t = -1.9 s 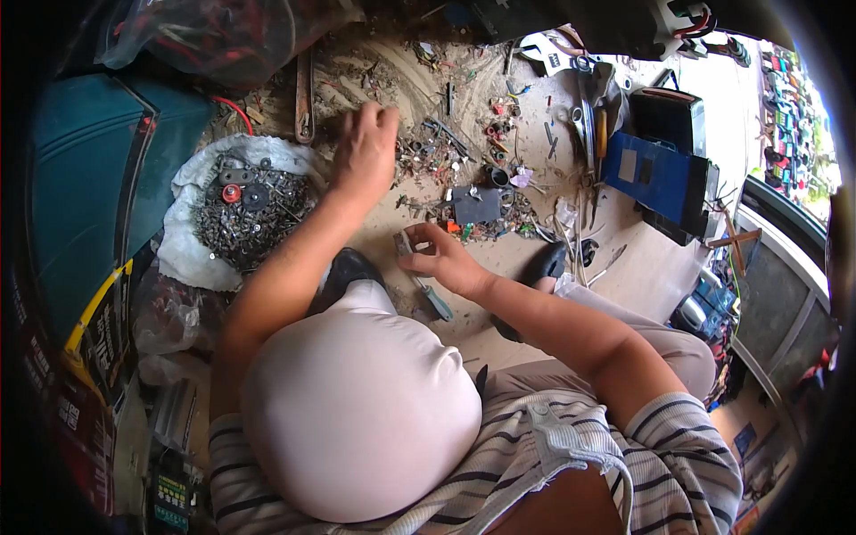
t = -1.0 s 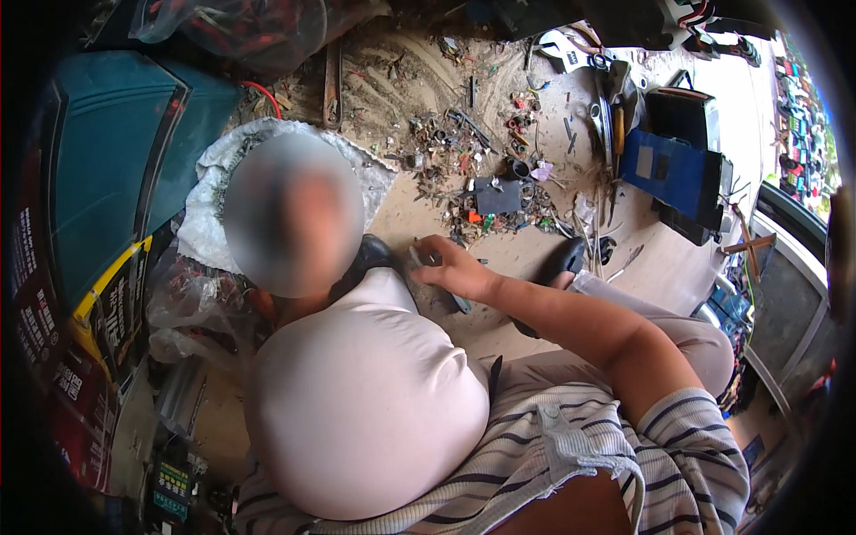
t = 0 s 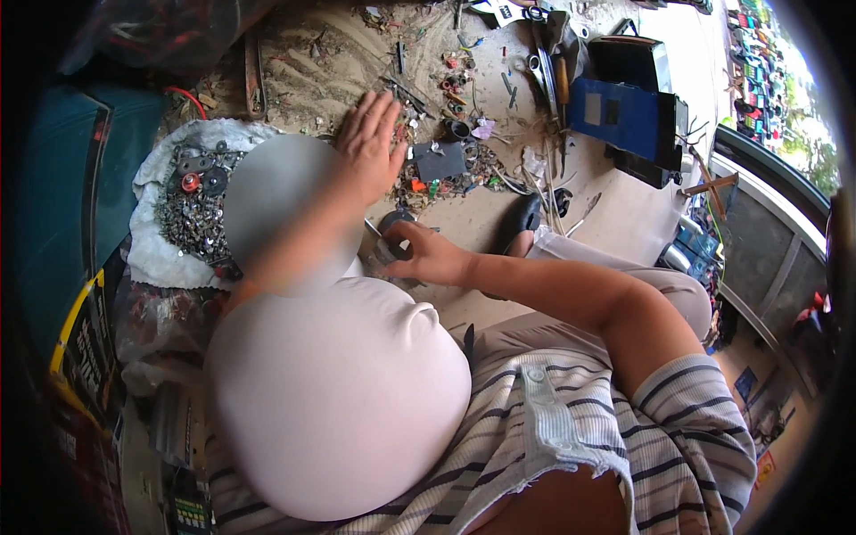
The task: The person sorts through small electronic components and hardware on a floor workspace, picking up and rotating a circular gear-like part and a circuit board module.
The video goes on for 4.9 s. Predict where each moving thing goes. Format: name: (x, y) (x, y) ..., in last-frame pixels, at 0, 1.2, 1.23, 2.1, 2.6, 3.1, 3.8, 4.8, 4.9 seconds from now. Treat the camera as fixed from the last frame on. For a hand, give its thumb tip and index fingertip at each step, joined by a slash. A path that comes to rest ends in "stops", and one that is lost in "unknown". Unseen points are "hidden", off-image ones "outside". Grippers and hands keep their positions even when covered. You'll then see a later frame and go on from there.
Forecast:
dark ring magnet: (389, 250) (391, 186) (384, 195) (343, 207) (339, 206) (334, 220) (357, 215) (360, 153) (364, 155)
black disc with center bolt: (397, 223) (397, 223) (397, 223) (402, 221) hidden hidden (446, 54) stops
left hand: (400, 140)/(395, 100) (397, 183)/(403, 173) (394, 192)/(400, 181) (354, 203)/(344, 190) (353, 203)/(342, 191) (349, 213)/(337, 209) (375, 220)/(353, 214) (357, 128)/(362, 139) (361, 131)/(368, 144)
right hand: (388, 272)/(388, 239) (419, 163)/(414, 134) (426, 138)/(422, 115) (421, 238)/(413, 219) (429, 250)/(425, 242) (368, 175)/(376, 169) (417, 193)/(417, 175) (421, 198)/(424, 191) (392, 191)/(398, 174)

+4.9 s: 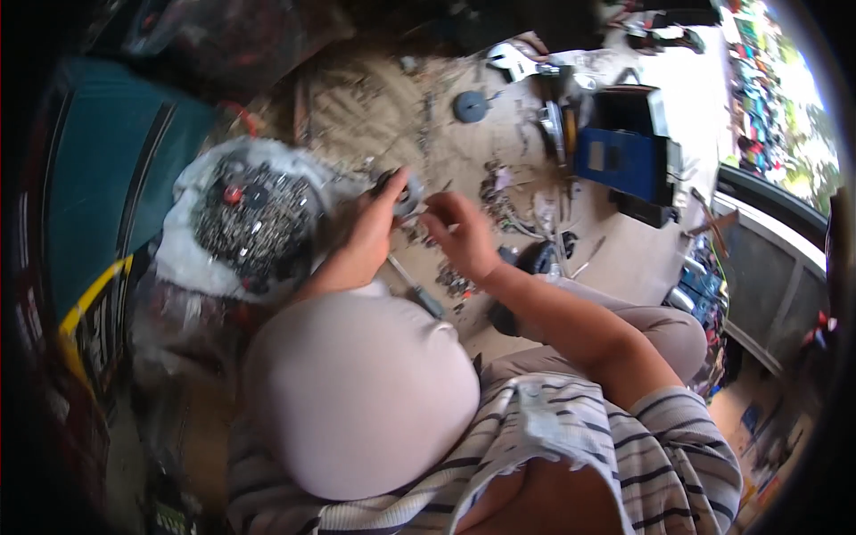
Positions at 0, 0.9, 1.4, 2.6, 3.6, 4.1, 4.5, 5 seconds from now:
dark ring magnet: (399, 193) (413, 213) (397, 187) (388, 124) (393, 222) (382, 226) (374, 232) (403, 197)
small silver metal bracket: hidden hidden hidden (376, 122) (374, 196) (371, 202) (324, 203) (234, 225)
left hand: (398, 171)/(402, 184) (407, 213)/(411, 217) (381, 190)/(394, 199) (398, 231)/(389, 235) (379, 189)/(378, 198) (364, 188)/(365, 200) (324, 195)/(321, 211) (238, 230)/(225, 229)
right hand: (421, 226)/(426, 212) (417, 226)/(423, 192) (404, 212)/(405, 192) (388, 148)/(392, 127) (406, 243)/(403, 222) (396, 251)/(395, 227) (385, 259)/(385, 234) (426, 187)/(402, 193)

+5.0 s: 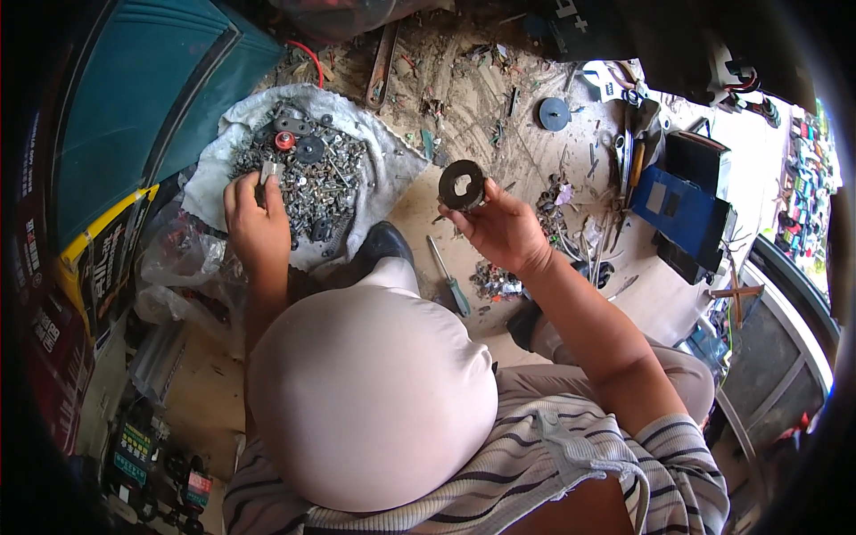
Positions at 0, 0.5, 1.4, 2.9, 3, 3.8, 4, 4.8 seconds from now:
dark ring magnet: (461, 185) (451, 212) (462, 205) hidden hidden (508, 140) (491, 158) (477, 155)
small silver metal bracket: (270, 173) (270, 151) stops
left hand: (273, 180)/(259, 175) (425, 135)/(423, 128) (327, 165)/(316, 154) (454, 231)/(441, 232) (453, 231)/(439, 232) (441, 168)/(448, 164) (463, 164)/(456, 135) (431, 162)/(433, 154)
right hand: (489, 181)/(460, 180) (468, 206)/(456, 211) (478, 202)/(469, 207) (509, 29)/(519, 30) (508, 39)/(520, 37) (543, 145)/(503, 143) (529, 157)/(485, 160) (495, 163)/(484, 168)

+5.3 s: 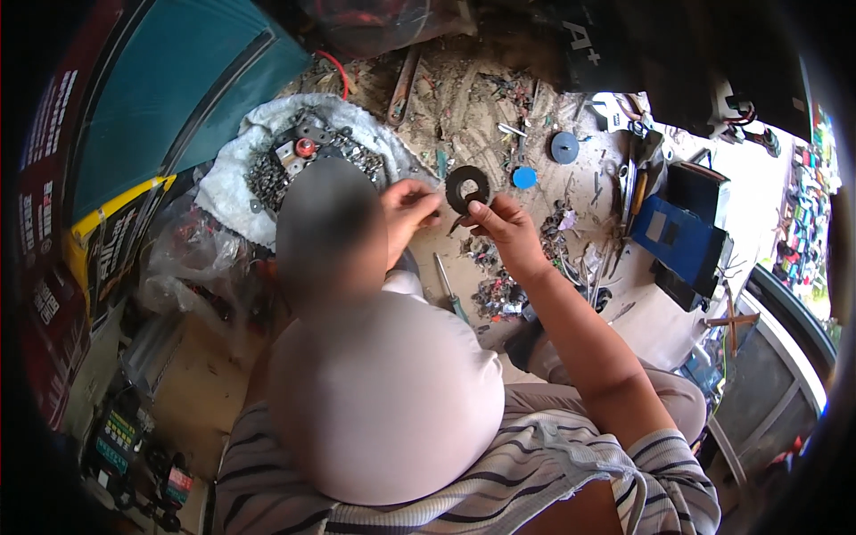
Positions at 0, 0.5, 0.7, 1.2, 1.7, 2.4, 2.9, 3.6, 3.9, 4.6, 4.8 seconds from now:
dark ring magnet: (468, 189) (480, 190) (487, 185) (542, 193) (521, 210) (531, 208) (506, 207) (502, 199) (502, 153) hidden hidden
left hand: (436, 198)/(434, 194) (318, 216)/(301, 192) (326, 211)/(322, 191) (495, 161)/(500, 151) (524, 86)/(526, 81) (382, 217)/(383, 207) (527, 74)/(521, 63) (405, 156)/(400, 153) (305, 182)/(301, 178) (456, 250)/(453, 248) (456, 251)/(453, 248)
right hand: (475, 204)/(471, 208) (486, 200)/(479, 203) (491, 192)/(486, 201) (544, 199)/(543, 211) (524, 218)/(518, 225) (532, 214)/(528, 222) (494, 221)/(509, 222) (491, 216)/(504, 220) (497, 168)/(505, 176) (493, 55)/(496, 39) (490, 58)/(486, 47)

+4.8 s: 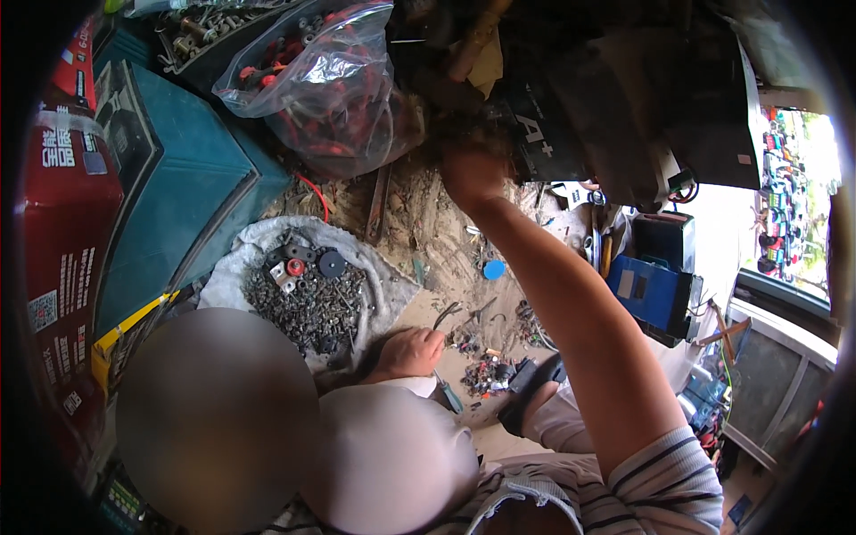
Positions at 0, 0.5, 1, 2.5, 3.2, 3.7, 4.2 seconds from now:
dark ring magnet: hidden hidden (407, 191) (432, 307) (418, 297) (408, 289) hidden
left hand: (440, 342)/(437, 340) (441, 342)/(436, 342) (439, 341)/(435, 343) (427, 303)/(425, 287) (364, 313)/(362, 298) (292, 309)/(288, 292) (365, 337)/(353, 317)
right hand: (454, 160)/(450, 149) (436, 169)/(435, 160) (427, 204)/(419, 194) (449, 317)/(447, 314) (385, 329)/(383, 319) (430, 297)/(424, 298) (450, 310)/(442, 311)

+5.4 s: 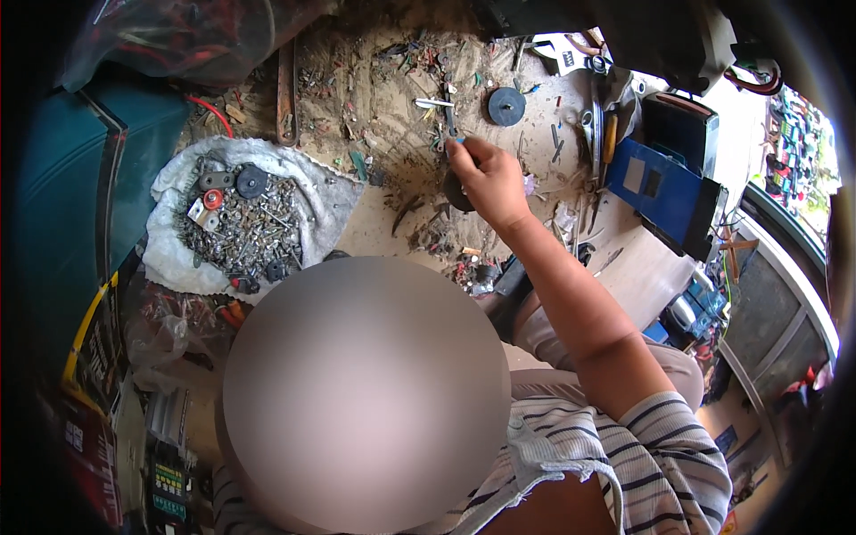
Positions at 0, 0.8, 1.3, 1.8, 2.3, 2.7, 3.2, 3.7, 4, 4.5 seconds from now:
dark ring magnet: (459, 190) hidden hidden (403, 262) (650, 336) (647, 398) (633, 475) (654, 474) (674, 445) (661, 449)
left hand: (417, 160)/(411, 142) (357, 261)/(349, 241) (314, 402)/(308, 387) (357, 395)/(352, 381) (273, 254)/(271, 241) (454, 428)/(433, 387) (441, 409)/(454, 380) (464, 282)/(473, 260) (421, 244)/(416, 231) (477, 268)/(482, 247)
right hand: (452, 148)/(460, 162) (442, 158)/(463, 145) (449, 150)/(457, 141) (362, 280)/(368, 240) (637, 327)/(643, 308) (682, 400)/(675, 385) (639, 492)/(646, 464) (647, 489)/(653, 463) (650, 457)/(657, 440) (647, 456)/(667, 434)

